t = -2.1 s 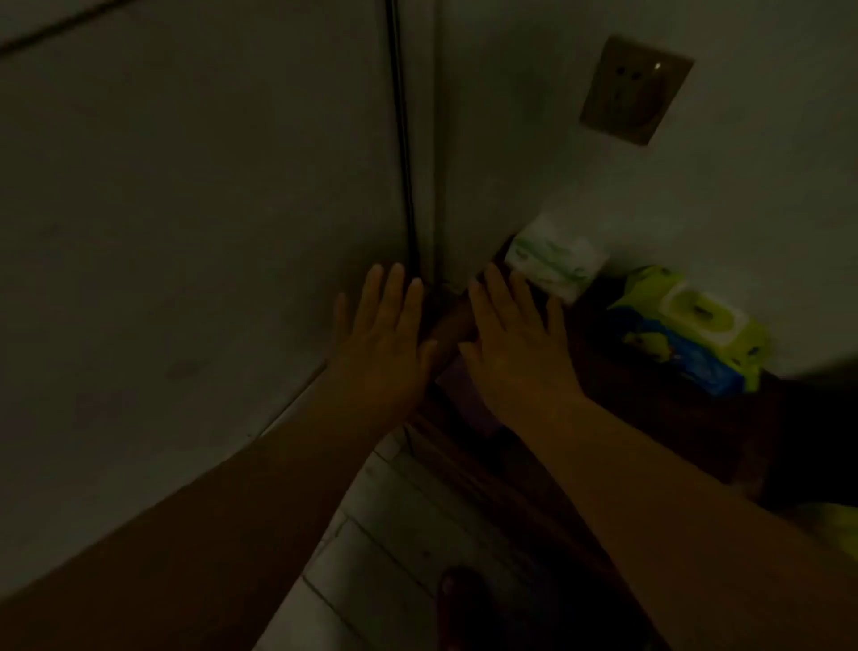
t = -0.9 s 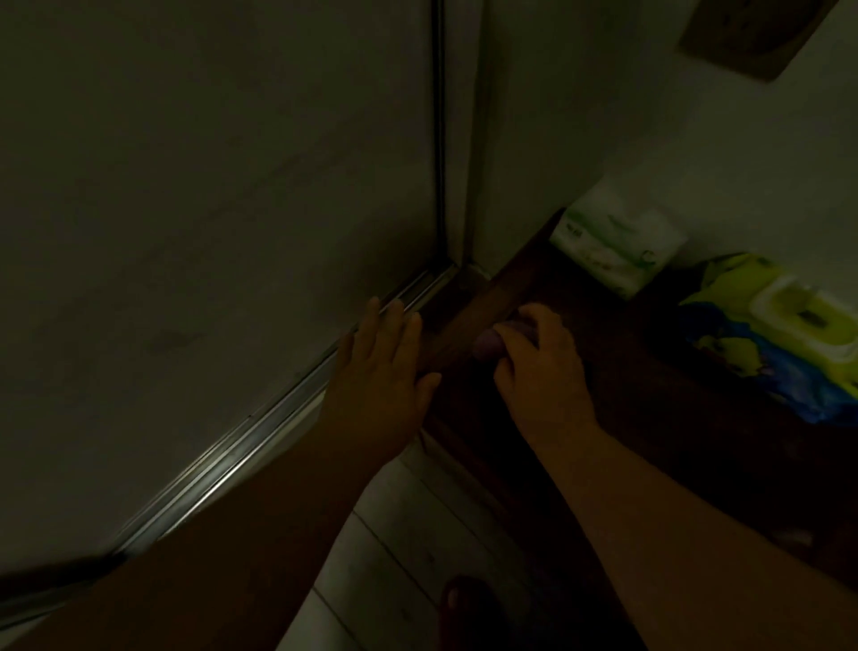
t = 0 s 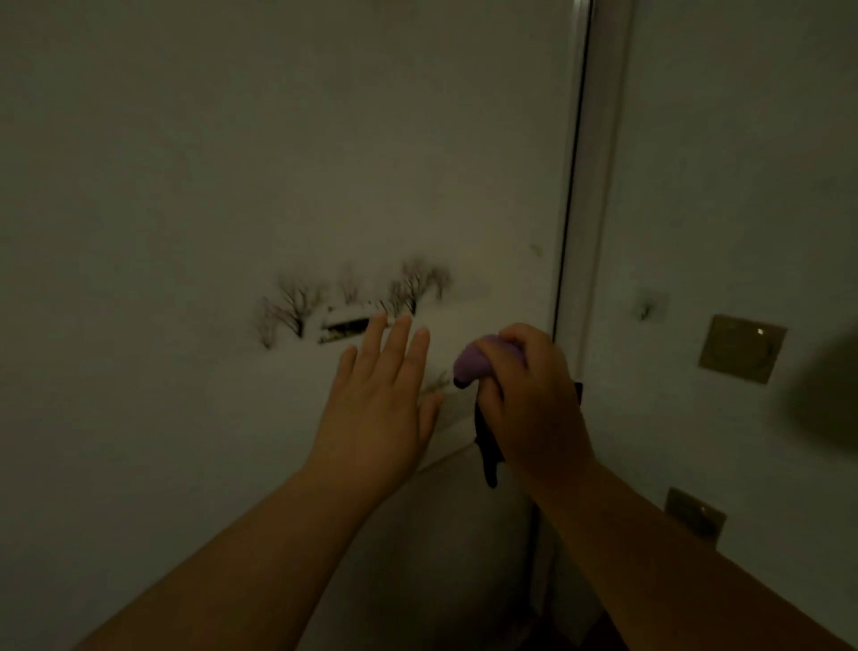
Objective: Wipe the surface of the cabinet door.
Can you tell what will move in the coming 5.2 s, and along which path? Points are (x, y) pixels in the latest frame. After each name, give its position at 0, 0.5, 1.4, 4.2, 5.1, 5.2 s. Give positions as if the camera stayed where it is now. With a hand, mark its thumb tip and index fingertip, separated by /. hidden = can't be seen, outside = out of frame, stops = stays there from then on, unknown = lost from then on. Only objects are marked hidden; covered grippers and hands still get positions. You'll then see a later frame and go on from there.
purple rag with dark trim: (492, 376) outside outside outside outside outside
left hand: (439, 391)/(418, 328) (115, 71)/outside outside outside outside outside
right hand: (492, 365)/(473, 353) (321, 98)/(298, 19) outside outside outside outside

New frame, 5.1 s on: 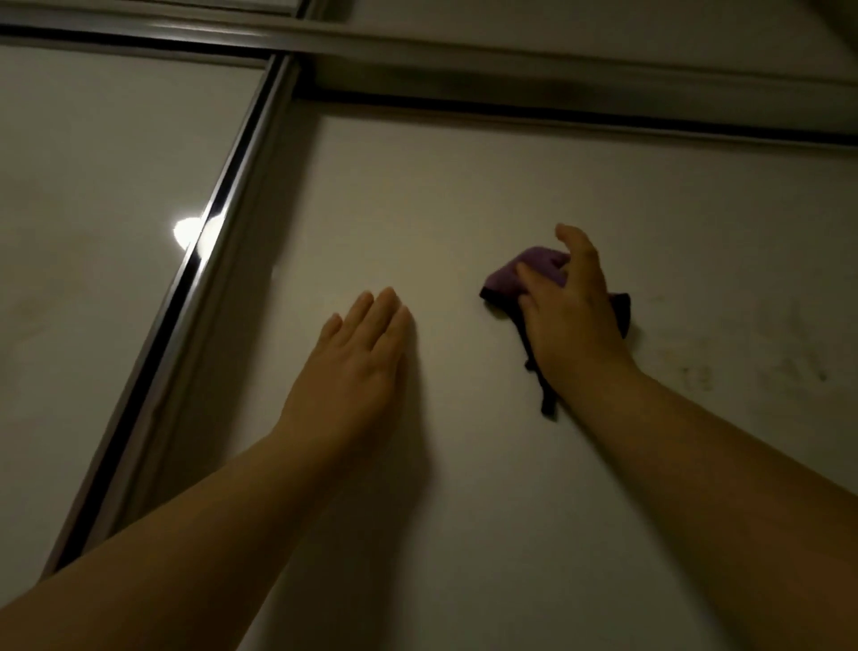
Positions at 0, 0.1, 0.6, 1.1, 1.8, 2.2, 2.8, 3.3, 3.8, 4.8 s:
purple rag with dark trim: (539, 289) (511, 293) (559, 276) (617, 329) (640, 292) (636, 294) (661, 284) (651, 310) (654, 333) (640, 420)
left hand: (398, 343)/(405, 288) (399, 354)/(404, 291) (399, 336)/(404, 286) (416, 327)/(423, 274) (526, 320)/(525, 268) (553, 315)/(554, 263) (566, 320)/(565, 267) (599, 341)/(593, 282) (601, 352)/(593, 293) (591, 382)/(585, 323)
right hand: (526, 267)/(549, 227) (502, 273)/(521, 231) (554, 248)/(571, 211) (595, 306)/(615, 266) (633, 295)/(630, 256) (641, 301)/(623, 280) (661, 274)/(663, 261) (650, 304)/(632, 290) (647, 333)/(638, 313) (625, 432)/(609, 392)

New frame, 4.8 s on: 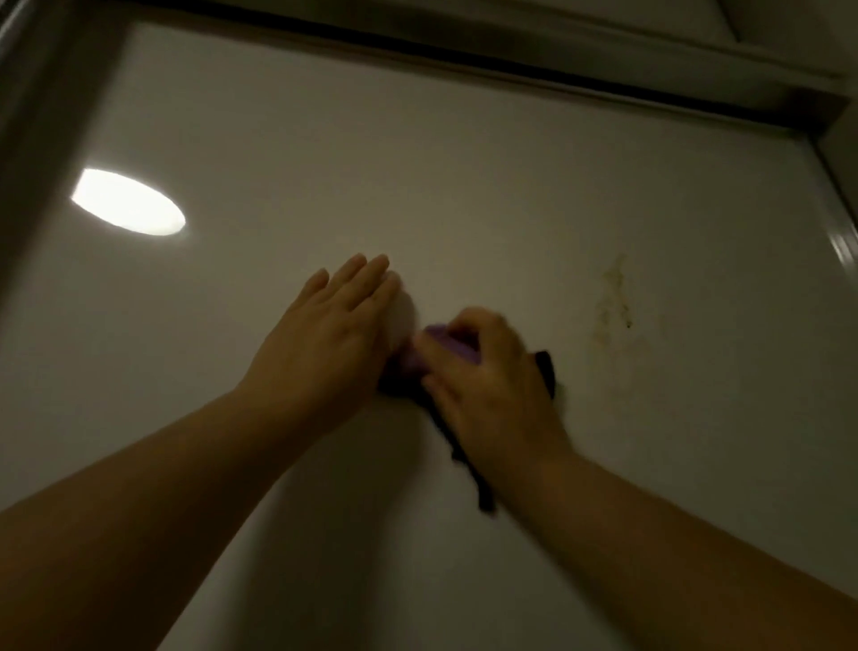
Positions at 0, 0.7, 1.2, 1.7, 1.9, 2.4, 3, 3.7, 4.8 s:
purple rag with dark trim: (445, 362) (524, 420) (541, 406) (576, 336) (604, 379) (589, 299) (556, 284) (644, 274) (678, 287)
left hand: (387, 323)/(398, 265) (432, 345)/(446, 285) (485, 342)/(494, 288) (507, 340)/(512, 293) (497, 343)/(501, 299) (511, 307)/(512, 265) (496, 273)/(508, 223) (517, 291)/(521, 242) (600, 282)/(603, 240)
right hand: (427, 374)/(422, 336) (511, 430)/(499, 388) (514, 412)/(507, 389) (557, 338)/(561, 314) (587, 379)/(586, 346) (573, 296)/(573, 281) (545, 290)/(542, 263) (632, 267)/(643, 254) (667, 286)/(667, 261)

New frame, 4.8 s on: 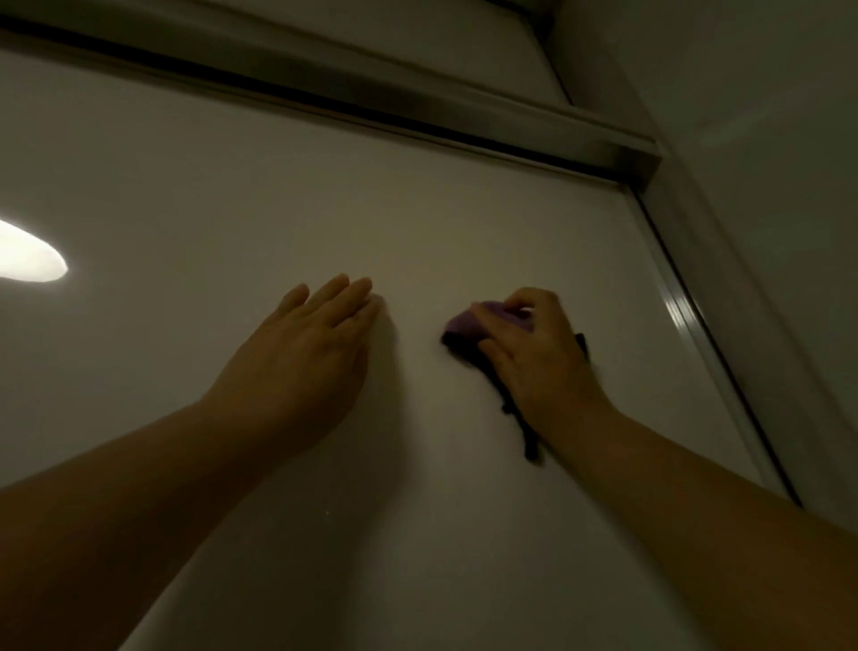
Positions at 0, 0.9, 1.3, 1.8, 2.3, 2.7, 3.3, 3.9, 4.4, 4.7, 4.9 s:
purple rag with dark trim: (493, 332) (585, 272) (597, 318) (544, 384) (473, 459) (340, 585) (110, 576) outside outside outside outside
left hand: (366, 327)/(384, 278) (431, 339)/(438, 292) (433, 342)/(443, 293) (377, 388)/(392, 335) (260, 431)/(293, 365) (124, 436)/(189, 362) outside outside outside outside outside
right hand: (479, 330)/(485, 304) (594, 246)/(617, 264) (600, 308)/(609, 301) (532, 375)/(539, 362) (457, 433)/(479, 425) (319, 552)/(342, 535) (85, 542)/(80, 529) outside outside outside outside

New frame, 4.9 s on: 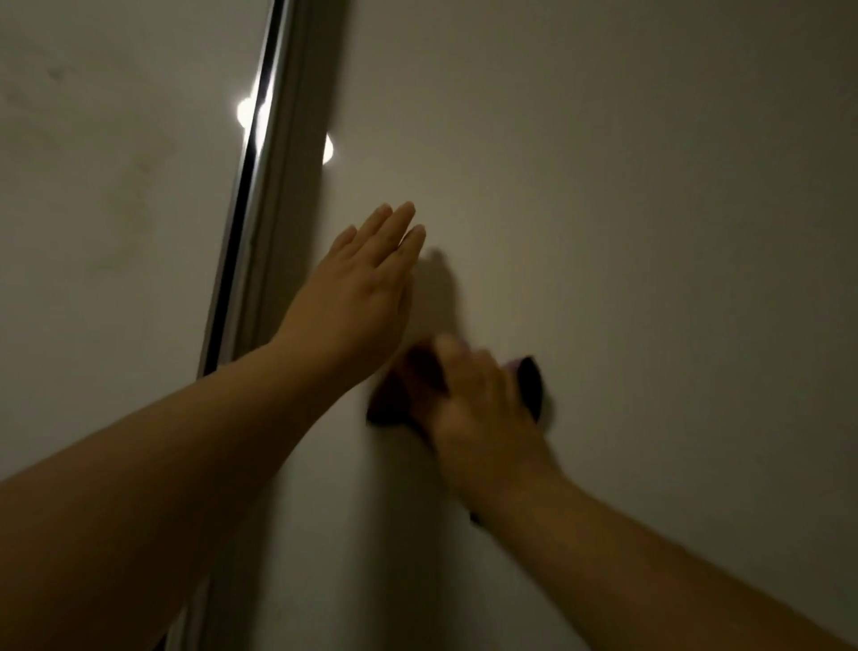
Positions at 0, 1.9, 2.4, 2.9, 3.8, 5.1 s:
purple rag with dark trim: (426, 387) (341, 482) (367, 256) (389, 191) (345, 210) (210, 103)
right hand: (436, 384)/(419, 355) (306, 491)/(334, 444) (348, 258)/(356, 222) (361, 199)/(374, 153) (332, 242)/(325, 203) (191, 92)/(201, 42)

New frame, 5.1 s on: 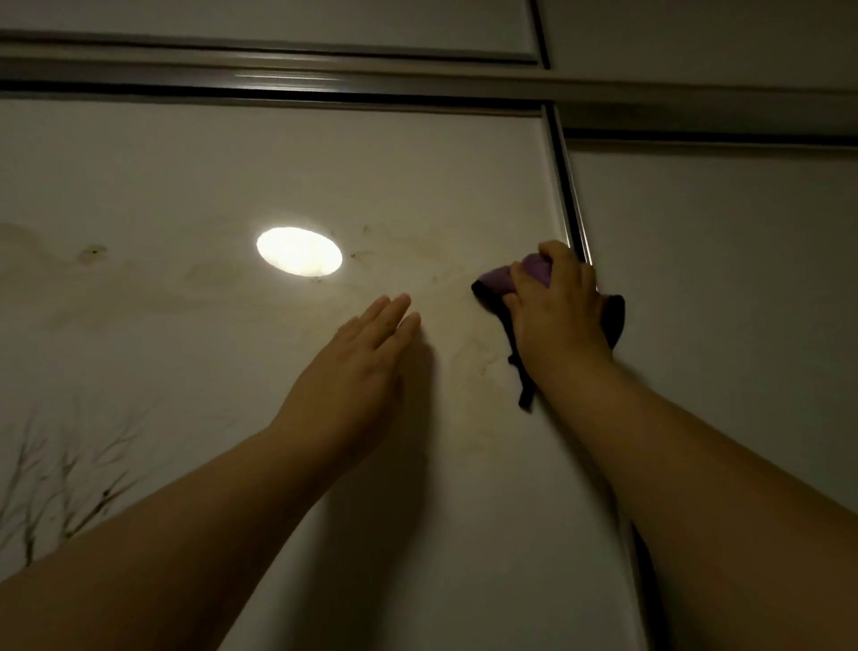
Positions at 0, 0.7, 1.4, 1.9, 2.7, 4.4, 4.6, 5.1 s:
purple rag with dark trim: (526, 286) (403, 371) (459, 360) (414, 340) (427, 282) (478, 427) (468, 375) (515, 443)
left hand: (392, 360)/(417, 298) (316, 404)/(338, 345) (304, 430)/(332, 361) (307, 427)/(334, 364) (200, 429)/(236, 382) (262, 473)/(293, 419) (296, 463)/(327, 406) (289, 459)/(324, 412)
right hand: (512, 277)/(525, 239) (388, 390)/(389, 348) (436, 365)/(427, 338) (402, 358)/(402, 316) (416, 261)/(442, 232) (454, 425)/(460, 389) (450, 365)/(480, 330) (495, 443)/(509, 400)

